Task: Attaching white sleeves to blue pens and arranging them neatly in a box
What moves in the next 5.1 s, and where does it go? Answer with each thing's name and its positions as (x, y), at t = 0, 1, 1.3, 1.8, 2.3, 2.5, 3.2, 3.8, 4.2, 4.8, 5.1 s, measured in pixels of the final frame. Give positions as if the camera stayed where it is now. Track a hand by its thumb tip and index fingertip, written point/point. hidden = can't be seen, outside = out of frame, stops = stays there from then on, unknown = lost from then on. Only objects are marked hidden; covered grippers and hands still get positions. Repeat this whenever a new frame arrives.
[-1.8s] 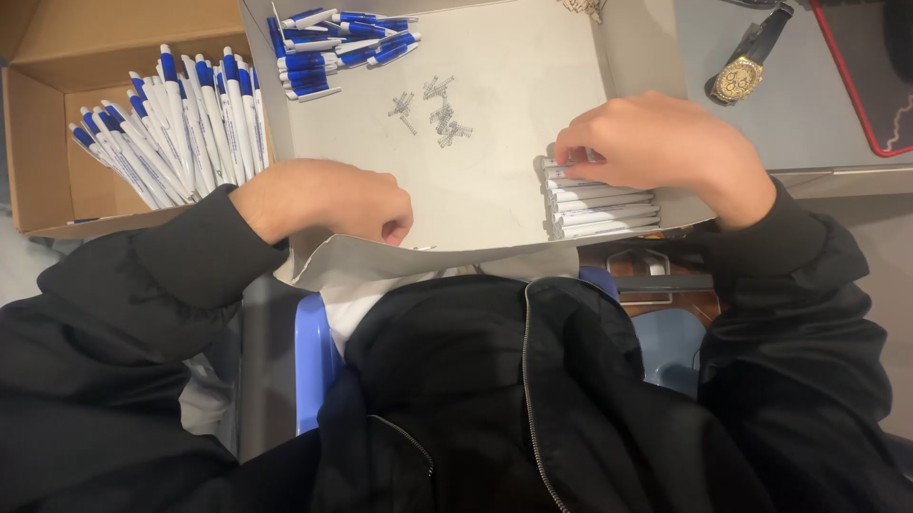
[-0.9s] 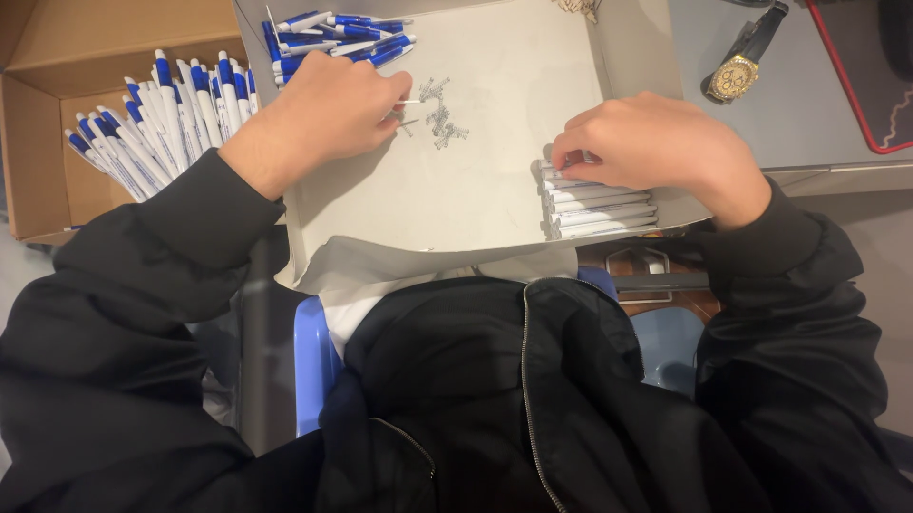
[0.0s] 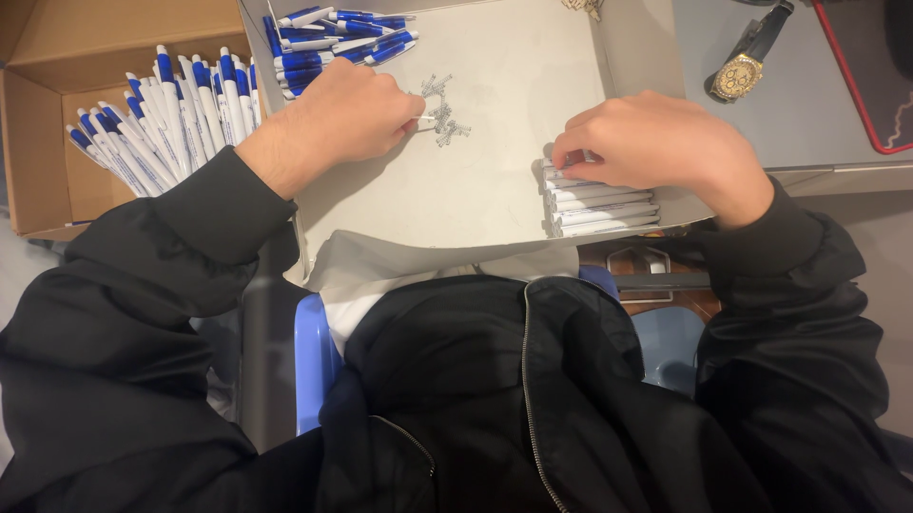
thin white ink refill: (424, 118) (395, 131) (392, 139) (397, 152) (399, 154) (400, 155) (434, 167) (478, 218) (504, 247) stops
white pen barrel: hidden hidden hidden (564, 161) (565, 160) (563, 156) (577, 127) (565, 204) (542, 258) (545, 274) (542, 275)
left hand: (392, 116)/(394, 124) (359, 138)/(356, 136) (360, 148)/(351, 145) (367, 158)/(351, 157) (372, 155)/(348, 161) (371, 157)/(347, 162) (410, 174)/(369, 181) (468, 223)/(406, 232) (492, 244)/(440, 253) (493, 242)/(440, 256) (498, 245)/(440, 261)
right hand: (570, 168)/(575, 177) (576, 167)/(579, 177) (567, 161)/(574, 164) (587, 151)/(585, 161) (589, 153)/(585, 157) (580, 146)/(581, 155) (593, 141)/(592, 126) (549, 210)/(541, 196) (511, 257)/(532, 228) (510, 262)/(541, 242) (510, 267)/(557, 245)

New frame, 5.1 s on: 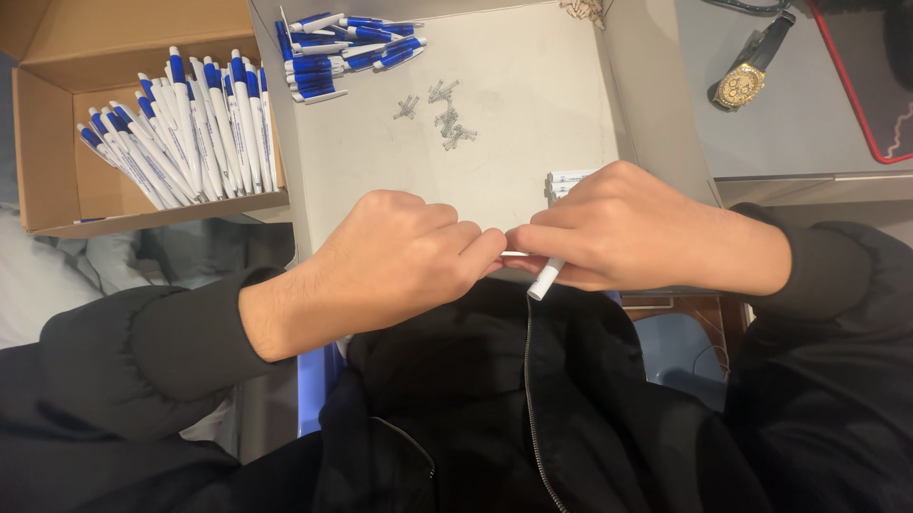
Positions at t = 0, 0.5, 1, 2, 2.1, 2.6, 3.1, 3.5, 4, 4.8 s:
thin white ink refill: (512, 254) (518, 246) (503, 232) (499, 231) (498, 231) (500, 234) (503, 232) (507, 237) (486, 223) hidden
white pen barrel: (546, 276) (561, 273) (588, 265) (602, 267) (603, 265) (608, 264) (595, 267) (581, 265) (537, 213) (518, 230)
small metal spring: hidden hidden (518, 229) (520, 230) (519, 228) (524, 229) (520, 231) (520, 236) (499, 220) hidden
left hand: (504, 246)/(446, 261) (503, 243)/(452, 255) (435, 214)/(475, 219) (468, 228)/(451, 234) (471, 227)/(451, 233) (475, 233)/(458, 229) (487, 238)/(470, 225) (483, 233)/(472, 231) (468, 214)/(452, 222) (486, 220)/(479, 225)
right hand: (515, 268)/(561, 247) (538, 245)/(570, 253) (540, 227)/(526, 218) (547, 222)/(527, 215) (548, 221)/(528, 214) (550, 213)/(531, 210) (541, 223)/(526, 217) (530, 246)/(525, 224) (545, 217)/(514, 191) (521, 241)/(530, 220)

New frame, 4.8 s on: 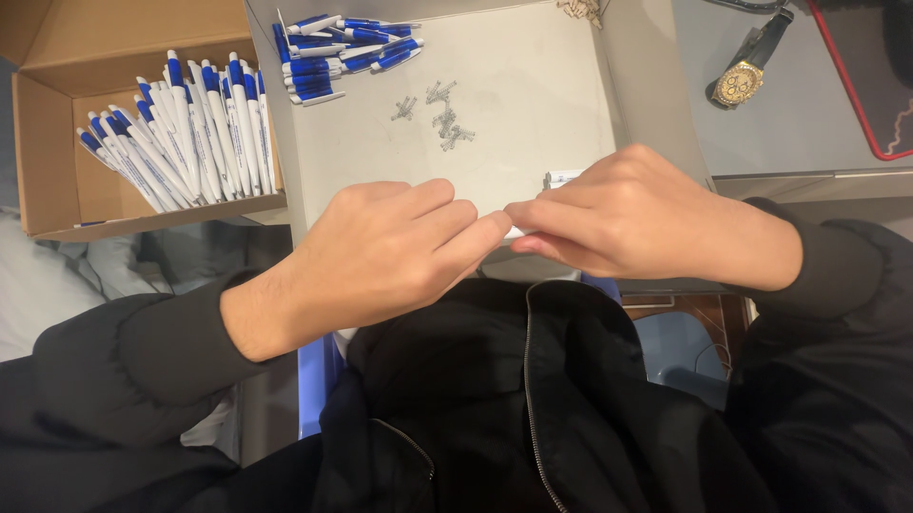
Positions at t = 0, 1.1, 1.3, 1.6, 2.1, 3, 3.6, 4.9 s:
white pen barrel: (516, 231) (514, 206) (494, 206) (484, 208) (486, 209) hidden hidden hidden
left hand: (484, 221)/(476, 225) (484, 201)/(440, 210) (482, 204)/(455, 193) (483, 212)/(440, 205) (485, 211)/(433, 220) (409, 196)/(441, 205) (441, 199)/(447, 199) (398, 190)/(443, 200)
right hand: (519, 241)/(529, 220) (546, 76)/(559, 62) (556, 76)/(578, 62) (578, 76)/(594, 67) (612, 64)/(603, 69) (605, 62)/(602, 58) (605, 63)/(605, 60) (617, 85)/(592, 80)

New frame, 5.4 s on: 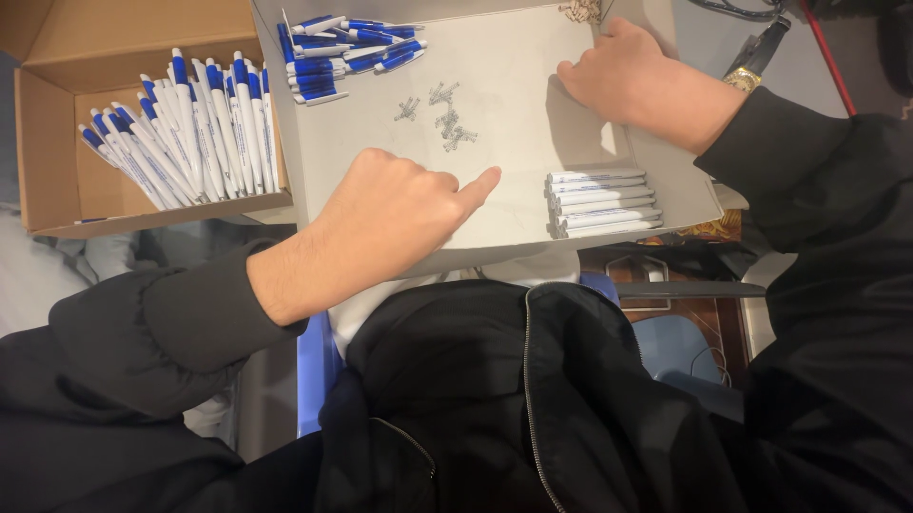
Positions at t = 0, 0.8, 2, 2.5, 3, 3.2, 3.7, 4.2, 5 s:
left hand: (399, 192)/(476, 173) (400, 190)/(476, 172) (457, 183)/(462, 186) (472, 190)/(471, 197) (481, 196)/(462, 197) (479, 195)/(468, 196) (488, 200)/(427, 202) (207, 455)/(188, 436) (335, 433)/(295, 486)
right hand: (618, 86)/(596, 84) (621, 83)/(615, 92) (518, 177)/(511, 182) (527, 178)/(487, 190) (527, 171)/(512, 196) (532, 169)/(503, 193) (511, 172)/(516, 194) (495, 196)/(468, 182) (500, 197)/(487, 190)

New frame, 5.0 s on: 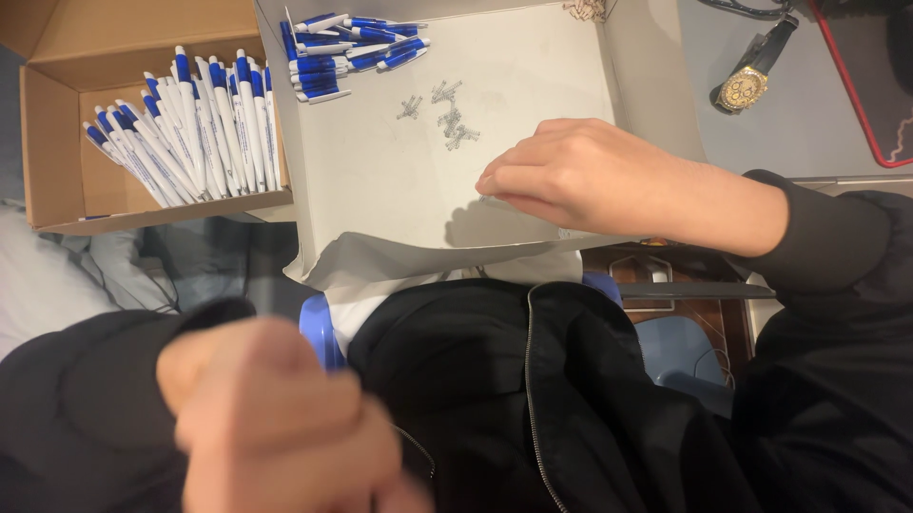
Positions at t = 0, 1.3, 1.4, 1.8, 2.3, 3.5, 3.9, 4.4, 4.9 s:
white pen barrel: hidden hidden hidden (503, 193) hidden hidden hidden (548, 197) (560, 210)
blue pen top with white clip: (322, 93) (322, 93) (322, 93) (322, 93) hidden hidden hidden hidden (443, 205)
left hand: (333, 434)/(290, 488) (339, 234)/(353, 257) (338, 233)/(350, 255) (341, 228)/(356, 253) (307, 112)/(331, 121) (309, 111)/(331, 124) (314, 112)/(335, 122) (375, 128)/(403, 118) (433, 202)/(458, 206)
right hand: (502, 197)/(488, 190) (498, 195)/(494, 191) (497, 195)/(497, 193) (500, 195)/(501, 191) (495, 200)/(489, 197) (510, 188)/(489, 187) (519, 185)/(487, 183) (510, 189)/(492, 178) (508, 210)/(497, 208)

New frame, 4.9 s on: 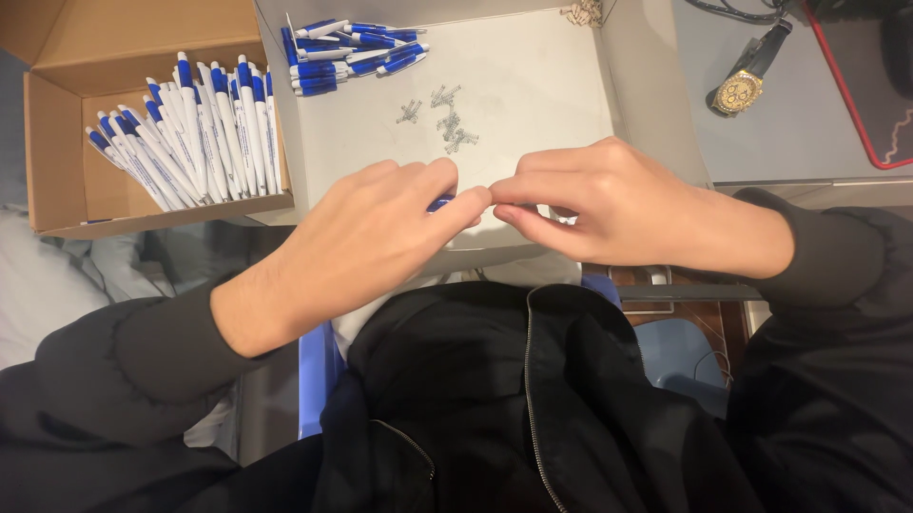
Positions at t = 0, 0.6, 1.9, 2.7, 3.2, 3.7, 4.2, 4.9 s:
white pen barrel: (556, 211) (532, 215) (536, 216) (530, 208) stops
blue pen top with white clip: (441, 205) hidden (494, 223) stops
left hand: (431, 203)/(456, 207) (463, 226)/(483, 211) (462, 228)/(480, 231) (459, 224)/(477, 212) (455, 220)/(483, 206) (460, 220)/(485, 210) (458, 216)/(479, 210) (472, 229)/(484, 211)
right hand: (505, 210)/(494, 209) (504, 221)/(490, 219) (503, 238)/(467, 196) (501, 234)/(480, 197) (505, 231)/(484, 195) (507, 229)/(484, 192) (503, 224)/(505, 214) (504, 229)/(488, 193)

